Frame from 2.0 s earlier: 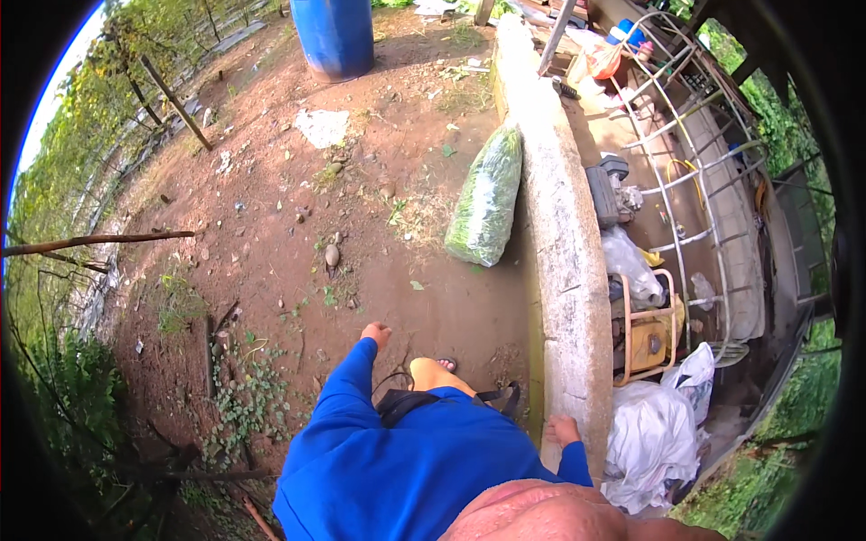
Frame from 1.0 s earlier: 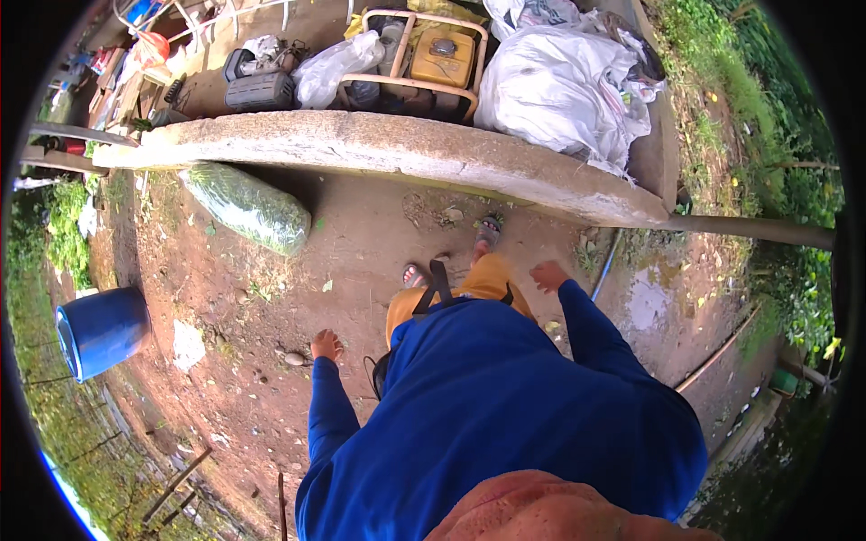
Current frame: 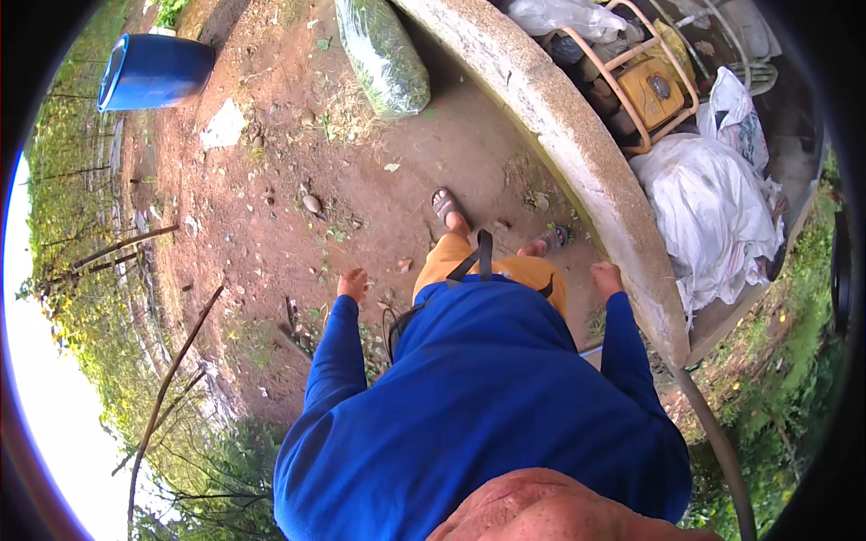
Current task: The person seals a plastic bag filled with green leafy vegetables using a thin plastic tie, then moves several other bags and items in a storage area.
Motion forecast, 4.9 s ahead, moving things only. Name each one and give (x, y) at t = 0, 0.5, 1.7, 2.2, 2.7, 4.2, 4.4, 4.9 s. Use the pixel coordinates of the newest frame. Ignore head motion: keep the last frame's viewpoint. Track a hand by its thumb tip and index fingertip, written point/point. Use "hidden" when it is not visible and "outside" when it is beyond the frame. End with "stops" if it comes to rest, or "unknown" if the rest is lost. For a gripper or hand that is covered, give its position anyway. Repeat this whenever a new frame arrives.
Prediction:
left hand: (365, 270)/(365, 269) (352, 234)/(355, 234) (293, 154)/(296, 149) (290, 94)/(294, 93) (324, 78)/(330, 75) (271, 98)/(274, 97) (273, 114)/(274, 114) (284, 109)/(287, 108)
right hand: (590, 265)/(589, 267) (533, 169)/(535, 172) (519, 242)/(520, 245) (399, 265)/(398, 265) (399, 254)/(397, 256) (416, 237)/(420, 235) (434, 246)/(438, 239) (430, 153)/(431, 161)

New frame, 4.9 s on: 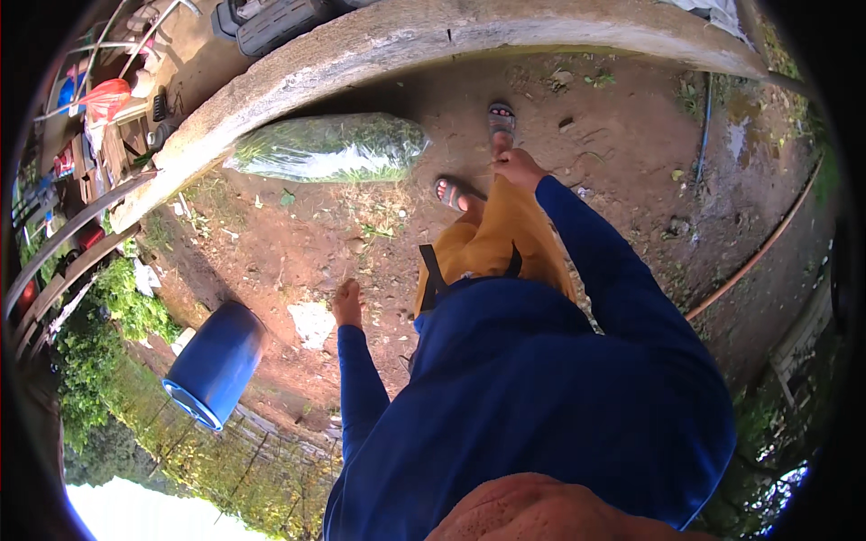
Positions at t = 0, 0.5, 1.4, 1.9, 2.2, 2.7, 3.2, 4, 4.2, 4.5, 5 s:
clear plastic bag of green leafy vegetables: (329, 149) (329, 149) (343, 151) (346, 154) (347, 153) (342, 157) (343, 159) (348, 161) (352, 162) (355, 163) (359, 162)
left hand: (357, 282)/(356, 278) (400, 225)/(394, 221) (425, 153)/(436, 148) (423, 152)/(436, 154) (425, 149)/(439, 156) (429, 151)/(428, 163) (379, 180)/(370, 180) (340, 153)/(332, 145) (343, 153)/(332, 146) (346, 151)/(327, 143) (338, 148)/(332, 145)
right hand: (494, 166)/(501, 169) (413, 151)/(431, 161) (432, 151)/(441, 154) (439, 151)/(447, 154) (444, 144)/(449, 144) (435, 144)/(445, 141) (396, 134)/(394, 129) (350, 157)/(349, 151) stops

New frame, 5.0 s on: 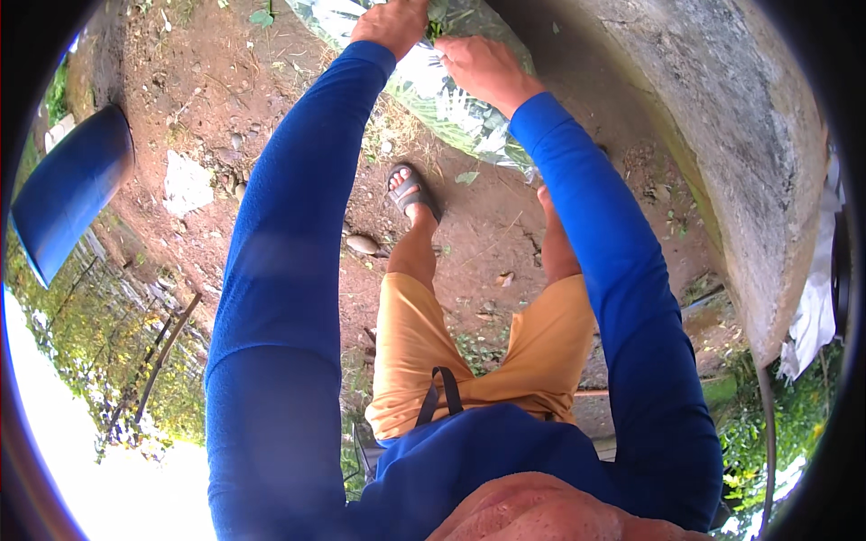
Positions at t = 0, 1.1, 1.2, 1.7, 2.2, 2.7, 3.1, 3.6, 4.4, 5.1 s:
clear plastic bag of green leafy vegetables: (426, 65) (375, 5) (375, 5) (380, 4) (380, 0) (377, 4) (384, 16) (396, 18) (385, 6) (361, 22)
left hand: (422, 17)/(417, 2) (274, 120)/(269, 105) (282, 28)/(278, 16) outside outside outside outside outside outside (376, 90)/(330, 58)
right hand: (441, 58)/(436, 46) (515, 91)/(502, 78) (450, 11)/outside outside outside outside outside outside outside (427, 84)/(460, 37)

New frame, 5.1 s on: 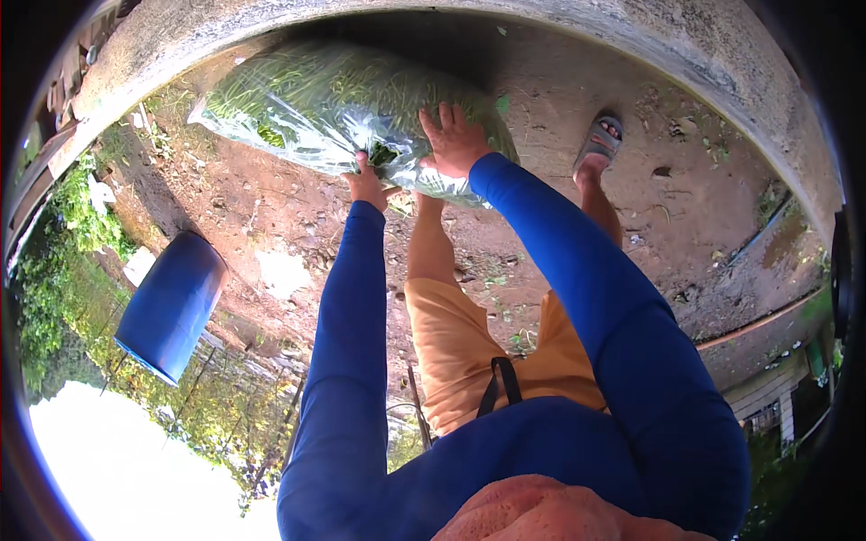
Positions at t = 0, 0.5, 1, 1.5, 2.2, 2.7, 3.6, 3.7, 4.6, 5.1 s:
clear plastic bag of green leafy vegetables: (355, 119) (363, 135) (361, 158) (374, 176) (382, 184) (389, 185) (374, 191) stops
left hand: (394, 170)/(348, 158) (358, 193)/(368, 194) (423, 242)/(420, 238) (391, 260)/(390, 250) (394, 234)/(381, 215) (400, 238)/(384, 213) (405, 240)/(379, 220) (404, 241)/(378, 221) (417, 229)/(387, 211) (376, 226)/(349, 220)
right hand: (421, 160)/(424, 109) (424, 191)/(408, 162) (423, 220)/(412, 203) (452, 245)/(439, 223) (414, 246)/(412, 215) (432, 252)/(430, 219) (420, 259)/(418, 240) (419, 261)/(416, 240) (432, 268)/(427, 248) (364, 225)/(354, 194)

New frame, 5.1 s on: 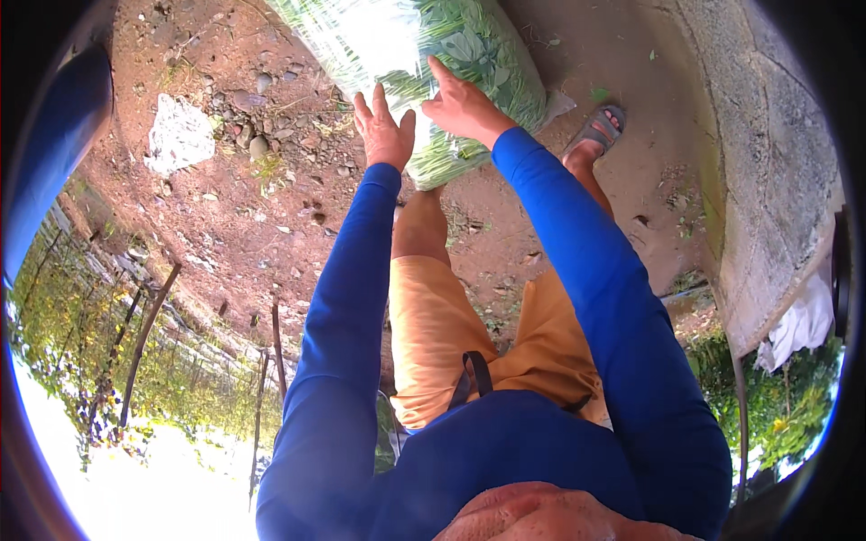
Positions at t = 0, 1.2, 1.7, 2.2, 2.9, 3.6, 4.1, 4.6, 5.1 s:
clear plastic bag of green leafy vegetables: (413, 65) (404, 52) (418, 87) (418, 79) (359, 50) (349, 54) (356, 52) (377, 60) (392, 58)
left hand: (413, 115)/(374, 86) (405, 70)/(363, 68) (390, 62)/(369, 30) (391, 66)/(374, 29) (485, 117)/(469, 94) (527, 122)/(533, 95) (503, 124)/(494, 102) (485, 111)/(477, 88) outside
right hand: (431, 102)/(437, 55) (397, 107)/(407, 77) (453, 60)/(437, 54) (475, 58)/(449, 51) (304, 22)/(313, 0) (275, 20)/(284, 21) (318, 8)/(318, 4) outside outside

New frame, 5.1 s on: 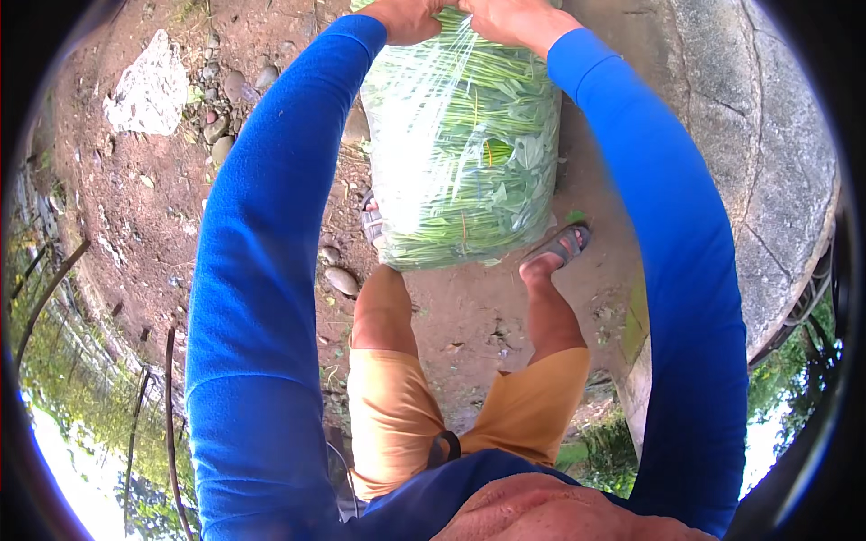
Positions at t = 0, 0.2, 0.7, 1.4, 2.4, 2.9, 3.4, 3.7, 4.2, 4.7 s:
clear plastic bag of green leafy vegetables: (460, 128) (459, 128) (467, 134) (479, 145) (460, 124) (546, 184) (565, 207) (567, 200) (576, 179) (572, 177)
left hand: (433, 17)/(460, 2) (426, 9)/(431, 0) (365, 68)/(347, 64) (419, 150)/(423, 159) (420, 137)/(436, 139) (509, 205)/(490, 179) (517, 344)/(513, 318) (510, 337)/(511, 317) (502, 282)/(507, 253) (506, 281)/(516, 256)
right hand: (482, 11)/(486, 18) (485, 14)/(484, 14) (531, 106)/(570, 76) (573, 148)/(581, 146) (557, 140)/(557, 134) (601, 221)/(576, 215) (583, 270)/(586, 241) (532, 270)/(516, 251) (518, 256)/(523, 256) (519, 263)/(523, 265)

